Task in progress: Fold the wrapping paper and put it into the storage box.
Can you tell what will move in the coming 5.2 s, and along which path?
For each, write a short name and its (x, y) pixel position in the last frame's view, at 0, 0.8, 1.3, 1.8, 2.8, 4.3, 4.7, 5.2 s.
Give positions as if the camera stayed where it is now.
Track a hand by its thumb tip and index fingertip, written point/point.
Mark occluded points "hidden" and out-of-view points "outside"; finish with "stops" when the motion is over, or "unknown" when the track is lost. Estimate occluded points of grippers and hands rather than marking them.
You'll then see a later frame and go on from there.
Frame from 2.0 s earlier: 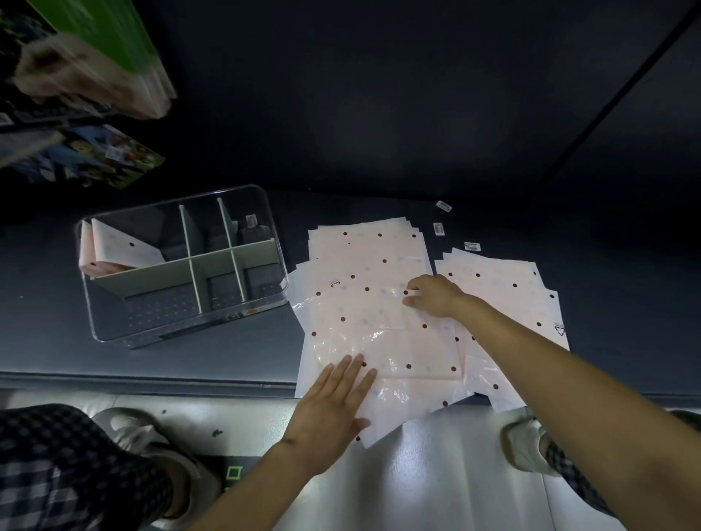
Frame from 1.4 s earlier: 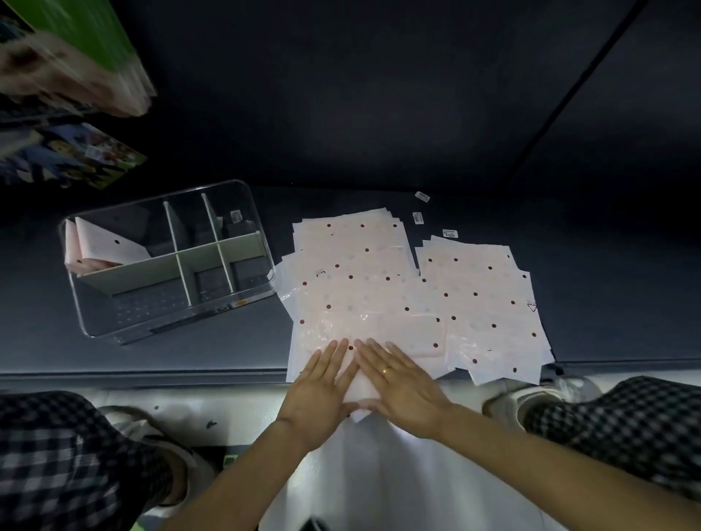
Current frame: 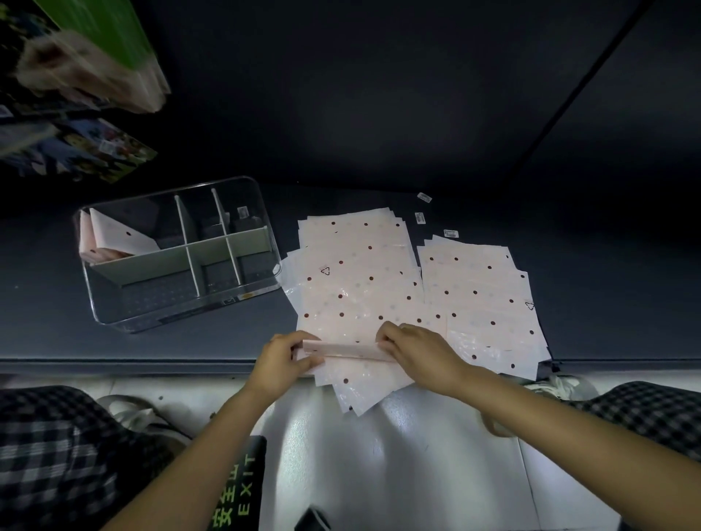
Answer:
pink polka-dot wrapping bag: (359, 337) (362, 335) (362, 333) (363, 329) (362, 321) (365, 329) (288, 274) (143, 200)
left hand: (322, 359)/(321, 342) (362, 389)/(362, 341) (342, 351)/(344, 342) (349, 324)/(364, 322) (327, 322)/(335, 311) (333, 328)/(331, 324) (266, 274)/(257, 264) (111, 238)/(87, 228)
right hand: (384, 340)/(384, 343) (366, 319)/(365, 306) (365, 314)/(367, 311) (364, 313)/(364, 308) (373, 316)/(368, 307) (381, 287)/(376, 295) (323, 269)/(324, 275) (165, 185)/(164, 196)

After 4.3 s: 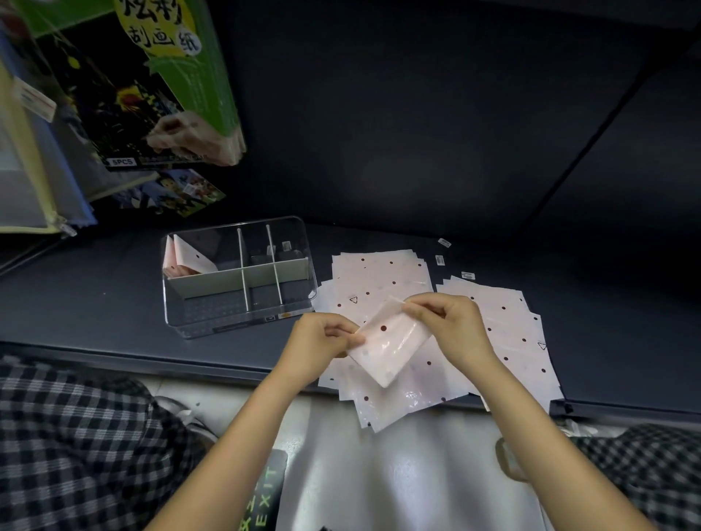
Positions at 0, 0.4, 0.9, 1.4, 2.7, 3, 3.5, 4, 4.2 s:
pink polka-dot wrapping bag: (389, 340) (329, 291) (220, 230) (183, 247) (197, 256) stops
pink polka-dot wrapping bag: hidden hidden hidden hidden (383, 359) (382, 361) (395, 329) (385, 330) (384, 330)
left hand: (362, 340)/(360, 337) (311, 291)/(305, 282) (189, 258)/(172, 249) (187, 262)/(161, 250) (366, 424)/(376, 370) (364, 430)/(377, 378) (358, 354)/(341, 313) (372, 386)/(364, 340) (371, 399)/(368, 348)
right hand: (403, 306)/(399, 310) (357, 291)/(358, 294) (237, 220)/(236, 227) (178, 247)/(187, 254) (422, 407)/(407, 380) (413, 393)/(404, 396) (398, 306)/(418, 307) (377, 296)/(380, 296) (379, 296)/(383, 296)

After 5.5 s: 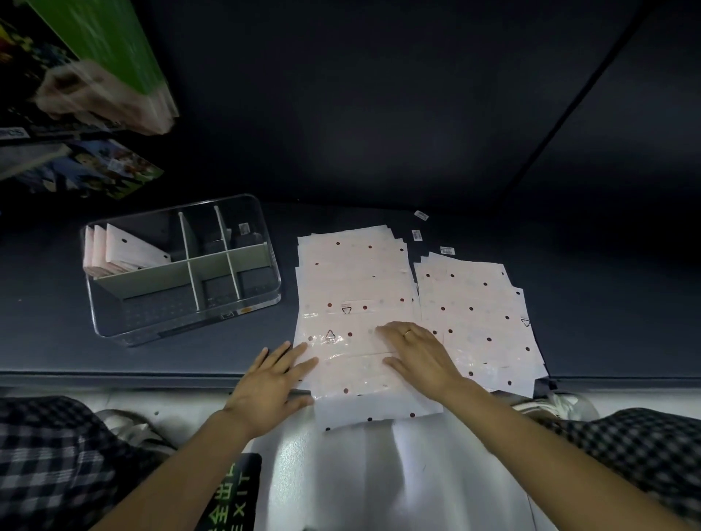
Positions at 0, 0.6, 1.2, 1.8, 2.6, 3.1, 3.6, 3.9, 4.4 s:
pink polka-dot wrapping bag: (359, 333) (353, 336) (353, 347) (355, 351) (358, 347) (360, 344) (363, 372) (363, 373) (350, 378)
left hand: (313, 392)/(316, 350) (323, 381)/(319, 334) (305, 353)/(310, 349) (314, 333)/(301, 315) (335, 374)/(337, 372) (342, 348)/(350, 351) (327, 346)/(337, 343) (317, 317)/(332, 326) (342, 336)/(344, 345)
right hand: (386, 353)/(378, 323) (385, 346)/(380, 345) (372, 321)/(366, 305) (361, 332)/(363, 330) (367, 330)/(363, 332) (370, 335)/(375, 334) (375, 345)/(368, 337) (389, 336)/(374, 342) (369, 338)/(351, 334)

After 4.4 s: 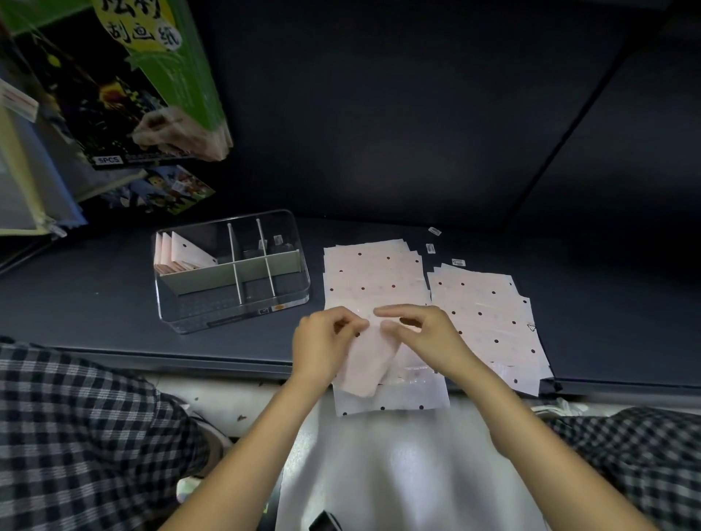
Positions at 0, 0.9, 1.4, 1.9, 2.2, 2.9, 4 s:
pink polka-dot wrapping bag: (369, 356) (352, 317) (225, 232) (197, 247) (189, 246) (195, 252) (195, 252)
pink polka-dot wrapping bag: hidden hidden hidden hidden hidden (376, 355) (383, 328)
left hand: (364, 320)/(365, 328) (322, 309)/(326, 307) (179, 255)/(176, 251) (179, 254)/(174, 247) (178, 259)/(173, 250) (359, 402)/(365, 356) (321, 301)/(332, 308)
right hand: (386, 322)/(371, 317) (375, 303)/(374, 305) (237, 222)/(241, 229) (189, 242)/(196, 245) (181, 249)/(187, 258) (419, 407)/(414, 365) (420, 318)/(425, 325)

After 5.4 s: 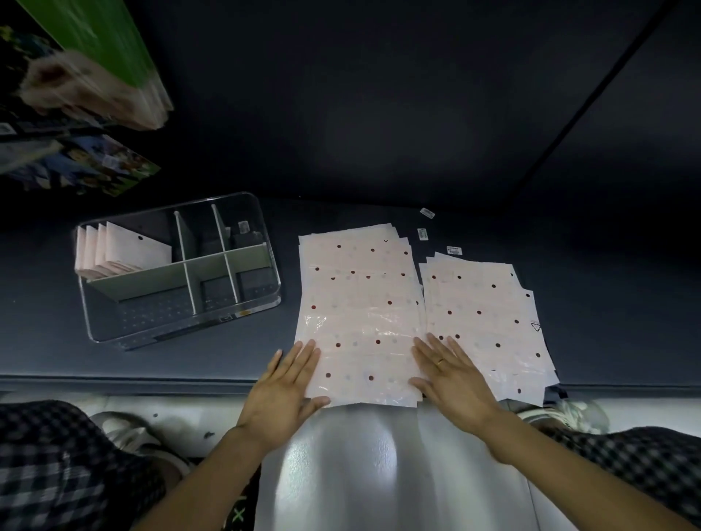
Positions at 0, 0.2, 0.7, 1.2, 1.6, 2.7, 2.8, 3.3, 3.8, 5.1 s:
pink polka-dot wrapping bag: (364, 332) (364, 333) (357, 333) (358, 339) (359, 339) (373, 329) (374, 335) (371, 374) (368, 369) (278, 272)
left hand: (330, 395)/(317, 343) (328, 390)/(317, 340) (326, 370)/(314, 328) (313, 355)/(293, 322) (358, 404)/(346, 355) (347, 333)/(352, 337) (346, 336)/(351, 343) (326, 344)/(337, 348) (338, 326)/(347, 333) (242, 298)/(231, 283)
right hand: (412, 367)/(422, 357) (392, 374)/(390, 350) (382, 356)/(384, 355) (373, 315)/(374, 322) (365, 316)/(370, 316) (375, 322)/(380, 327) (377, 331)/(386, 336) (395, 341)/(380, 343) (395, 339)/(382, 346) (302, 258)/(298, 265)

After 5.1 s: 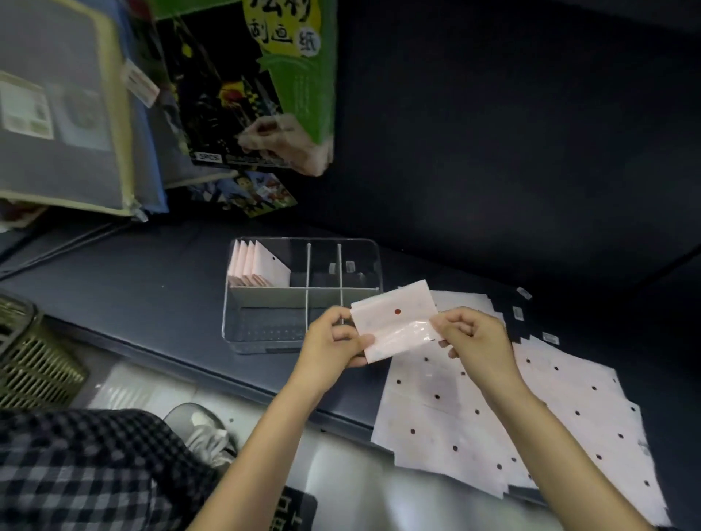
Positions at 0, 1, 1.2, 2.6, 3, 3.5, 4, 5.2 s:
pink polka-dot wrapping bag: (395, 320) (268, 255) (277, 264) stops
pink polka-dot wrapping bag: hidden hidden hidden (475, 389) (456, 383) (455, 389) (457, 389) (452, 393)
left hand: (370, 338)/(363, 321) (281, 288)/(222, 253) (291, 292)/(250, 251) (434, 365)/(441, 346) (444, 457)/(443, 404) (446, 472)/(437, 411) (410, 467)/(408, 410) (407, 443)/(410, 399)
right hand: (434, 315)/(430, 321) (251, 260)/(264, 269) (315, 281)/(318, 276) (507, 348)/(503, 354) (484, 345)/(481, 349) (442, 436)/(441, 403) (504, 447)/(507, 440) (473, 439)/(478, 435)

